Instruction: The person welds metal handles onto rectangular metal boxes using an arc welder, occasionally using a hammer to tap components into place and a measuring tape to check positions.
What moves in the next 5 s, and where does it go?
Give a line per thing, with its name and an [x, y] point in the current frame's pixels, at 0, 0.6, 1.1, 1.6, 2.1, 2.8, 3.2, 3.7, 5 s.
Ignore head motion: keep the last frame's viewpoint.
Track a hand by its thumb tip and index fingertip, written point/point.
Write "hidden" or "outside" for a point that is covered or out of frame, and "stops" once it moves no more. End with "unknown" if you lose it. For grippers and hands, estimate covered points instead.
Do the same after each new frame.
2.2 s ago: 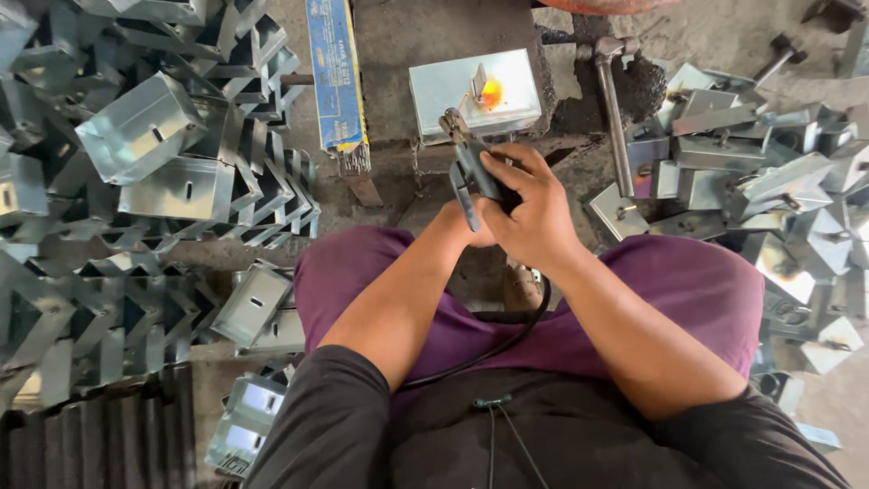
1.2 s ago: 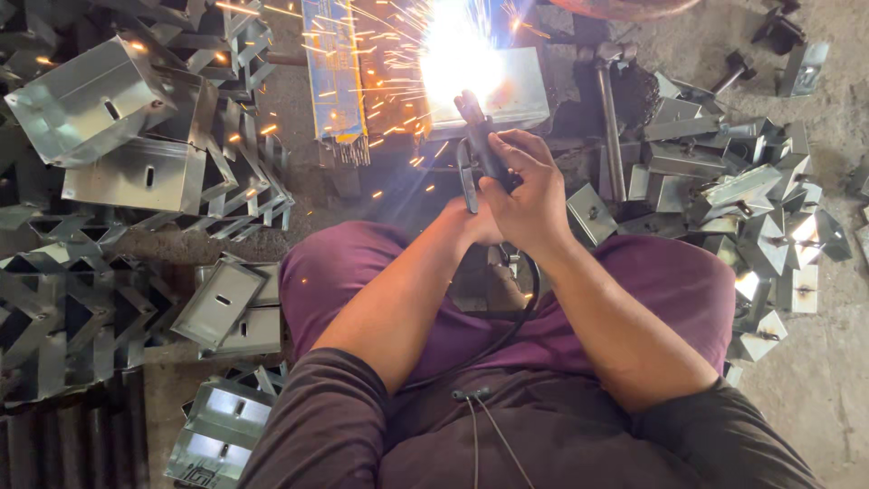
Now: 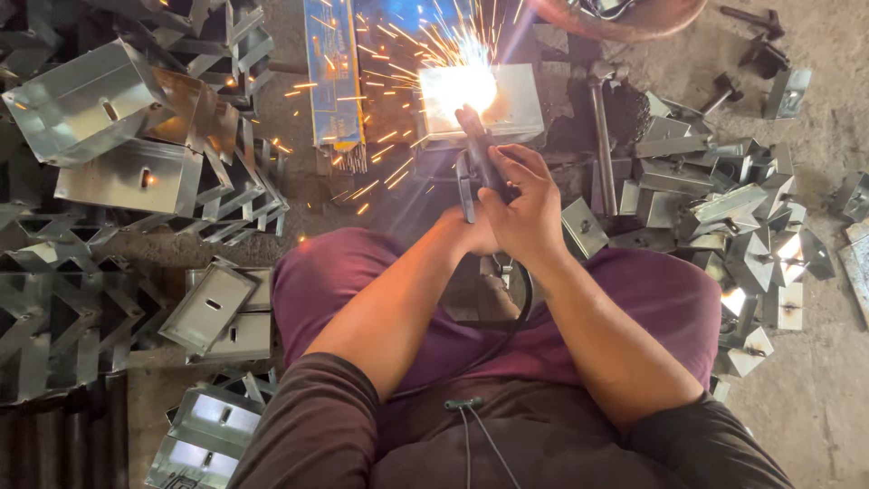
black welding electrode holder: [482, 158] [592, 152] [823, 312] [699, 357] [726, 338] stops
rectangular metal box with handle: [482, 103] [482, 103] [482, 103] [539, 140] outside hidden hidden hidden hidden
slotted rectangular metal box: [84, 103] [84, 103] [84, 103] [84, 103] [84, 103] [84, 103] [84, 103] [96, 91] [473, 168]
small metal pin: hidden hidden hidden hidden [654, 364] [698, 224] [595, 192] [584, 183] [513, 164]
left hand: [521, 250]/[523, 222] [513, 252]/[515, 208] [444, 159]/[448, 57] [514, 170]/[559, 121] [750, 313]/[810, 255] [351, 230]/[329, 207] [184, 192]/[159, 186] [166, 136]/[116, 111] [565, 99]/[550, 81]
right hand: [488, 192]/[492, 149] [565, 185]/[580, 141] [784, 319]/[749, 295] [638, 351]/[618, 359] [658, 362]/[648, 372] [718, 222]/[710, 224] [606, 169]/[609, 186] [600, 159]/[602, 180] [515, 176]/[523, 150]

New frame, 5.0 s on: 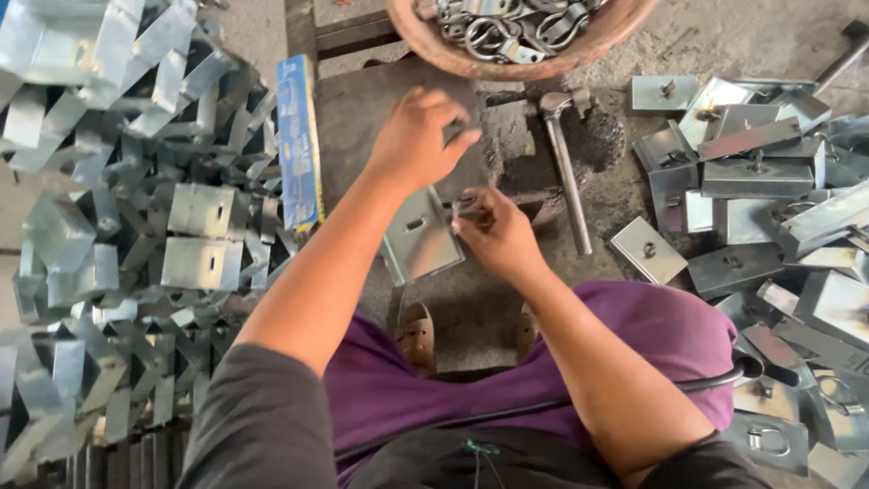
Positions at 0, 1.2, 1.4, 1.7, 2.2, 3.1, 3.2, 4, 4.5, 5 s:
slotted rectangular metal box: [420, 235] [420, 235] [420, 235] [420, 235] [420, 235] [420, 235] [420, 235] [400, 235] [370, 179] [366, 167]
steel-handled hammer: [565, 170] [565, 170] [565, 170] [552, 145] [505, 175] [442, 237] [466, 254] [484, 188] [541, 167] [534, 194]
metal ring handle: [455, 129] [453, 200] [392, 202] [375, 192] [387, 196] [397, 195] [398, 196] [385, 215] [364, 179] [364, 162]
small metal pin: [456, 212] hidden hidden hidden hidden hidden hidden hidden hidden [369, 152]
left hand: [476, 138]/[459, 125] [426, 177]/[435, 174] [377, 178]/[376, 178] [375, 166]/[365, 167] [388, 169]/[380, 166] [401, 172]/[394, 162] [393, 174]/[391, 158] [373, 190]/[365, 183] [397, 239]/[376, 217] [370, 149]/[369, 152]
right hand: [458, 225]/[468, 194] [488, 216]/[490, 166] [501, 213]/[520, 167] [560, 186]/[585, 144] [520, 218]/[536, 188] [492, 294]/[509, 292] [525, 317]/[541, 284] [546, 223]/[560, 189] [571, 193]/[582, 165] [738, 255]/[784, 229]

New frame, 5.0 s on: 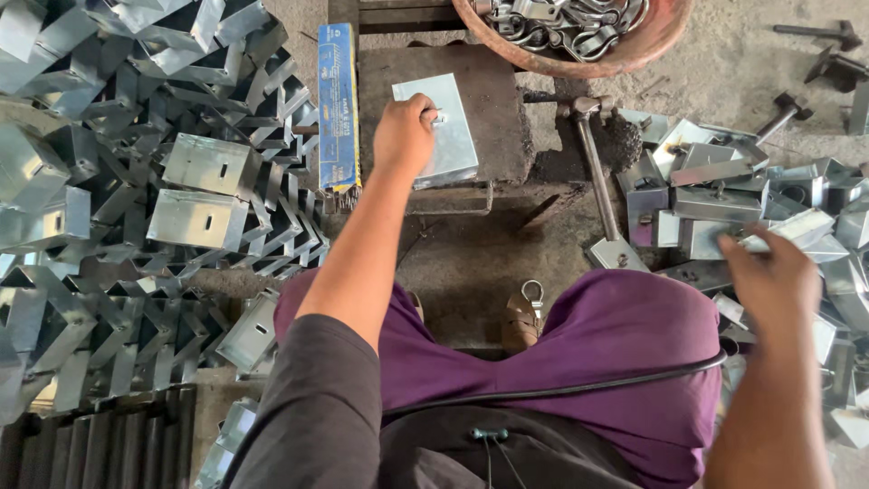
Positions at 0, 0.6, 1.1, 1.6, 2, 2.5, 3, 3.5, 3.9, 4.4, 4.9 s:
black welding electrode holder: [736, 346] [731, 350] [746, 163] [532, 156] [503, 165] [494, 161] [490, 166] [491, 167] [495, 162] [493, 162] [509, 155]
right hand: [726, 249]/[755, 235] [729, 333]/[714, 330] [785, 168]/[760, 152] [502, 189]/[531, 156] [466, 202]/[504, 158] [456, 203]/[497, 156] [459, 207]/[491, 163] [458, 203]/[492, 159] [457, 199]/[501, 156] [457, 203]/[493, 157] [468, 187]/[523, 142]

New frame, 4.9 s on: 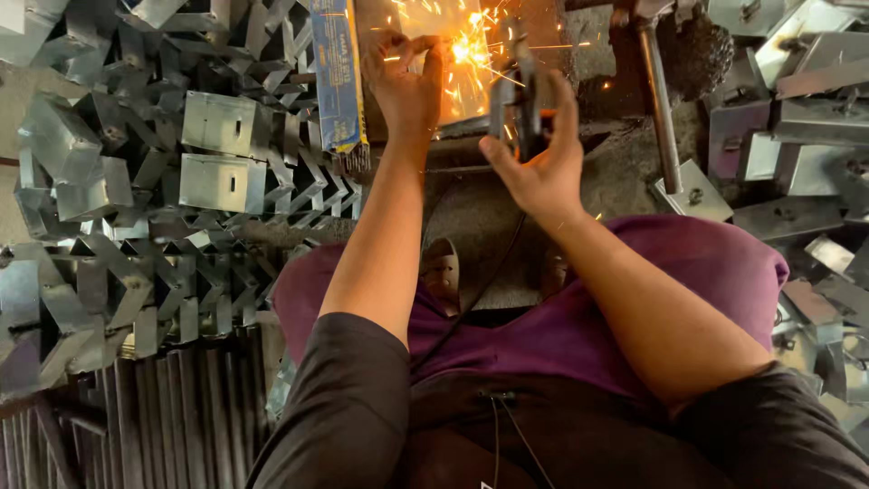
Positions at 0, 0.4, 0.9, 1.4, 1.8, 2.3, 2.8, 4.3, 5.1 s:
black welding electrode holder: [520, 109] [638, 52] [665, 46] [668, 52] [676, 57] [673, 69] [556, 118] [527, 117] [582, 108]
slotted rectangular metal box: [451, 57] [451, 57] [423, 65] [419, 64] [444, 71] [468, 43] [472, 87] [475, 73] [479, 90]
metal ring handle: [445, 54] [445, 54] [415, 63] [400, 48] [431, 52] [473, 56] [479, 87] hidden hidden
left hand: [439, 50]/[432, 46] [361, 88]/[352, 80] [481, 112]/[397, 87] [393, 137]/[464, 128] [410, 140]/[484, 124] [424, 111]/[456, 94] [420, 152]/[399, 59] [417, 142]/[398, 55] [469, 187]/[435, 137]
right hand: [487, 142]/[556, 75] [623, 54]/[668, 9] [659, 54]/[688, 13] [676, 52]/[678, 23] [682, 59]/[693, 26] [685, 61]/[686, 41] [536, 147]/[571, 101] [510, 153]/[537, 105] [594, 122]/[586, 85]

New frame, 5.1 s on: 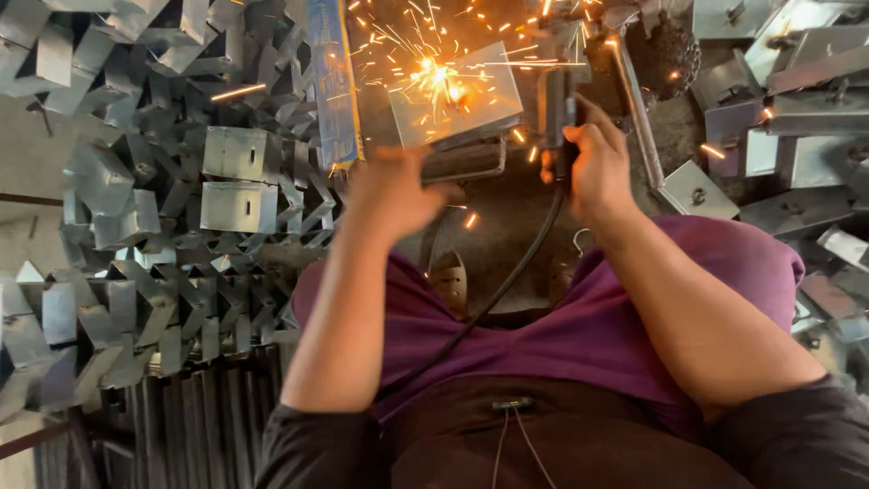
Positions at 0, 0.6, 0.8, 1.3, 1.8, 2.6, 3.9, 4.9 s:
black welding electrode holder: [561, 115] [448, 187] [445, 178] [452, 169] [446, 172] [450, 170] [810, 342] [865, 334]
left hand: [455, 199]/[420, 152] [565, 268]/[559, 243] [593, 254]/[598, 231] [606, 235]/[631, 219] [580, 251]/[600, 231] [567, 265]/[557, 248] [425, 155]/[403, 67] [704, 302]/[755, 249]
right hand: [573, 128]/[564, 92] [492, 213]/[473, 183] [487, 201]/[467, 173] [494, 193]/[479, 157] [489, 193]/[473, 160] [493, 191]/[475, 161] [843, 331]/[809, 330] outside/[859, 392]

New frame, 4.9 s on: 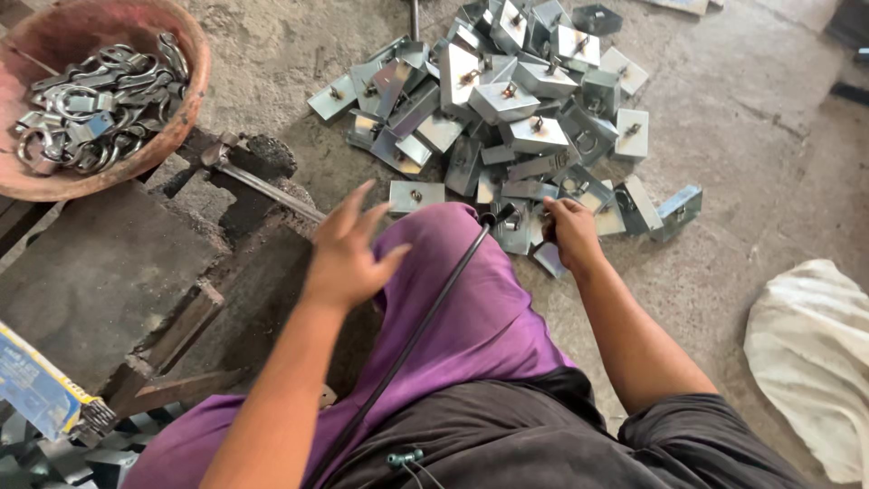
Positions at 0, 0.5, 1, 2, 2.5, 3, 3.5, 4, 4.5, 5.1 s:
slotted rectangular metal box: outside outside outside [181, 320] [182, 314] [215, 329] stops
steel-handled hammer: [266, 187] [266, 187] [266, 187] [266, 187] [266, 187] [266, 187] [266, 187] [266, 187] [251, 184] [196, 202]
metal ring handle: hidden hidden hidden hidden hidden hidden [73, 99] [150, 269] [119, 338] [151, 311]
small metal pin: [547, 204] [429, 210] [284, 218] [269, 243] [225, 283] [231, 285] [227, 264] hidden hidden hidden
left hand: [407, 251]/[390, 201] [190, 460]/[175, 448] outside [209, 376]/[201, 350] [179, 312]/[148, 298] [153, 112]/[105, 99] [132, 120]/[85, 132] [110, 278]/[123, 268] [102, 321]/[95, 322] [128, 295]/[128, 293]
right hand: [549, 197]/[547, 209] [398, 121]/[402, 128] [282, 213]/[280, 212] [255, 231]/[252, 231] [238, 297]/[233, 269] [239, 307]/[220, 275] [238, 263]/[227, 244] [218, 259]/[202, 198] [293, 212]/[286, 169] [267, 234]/[273, 234]

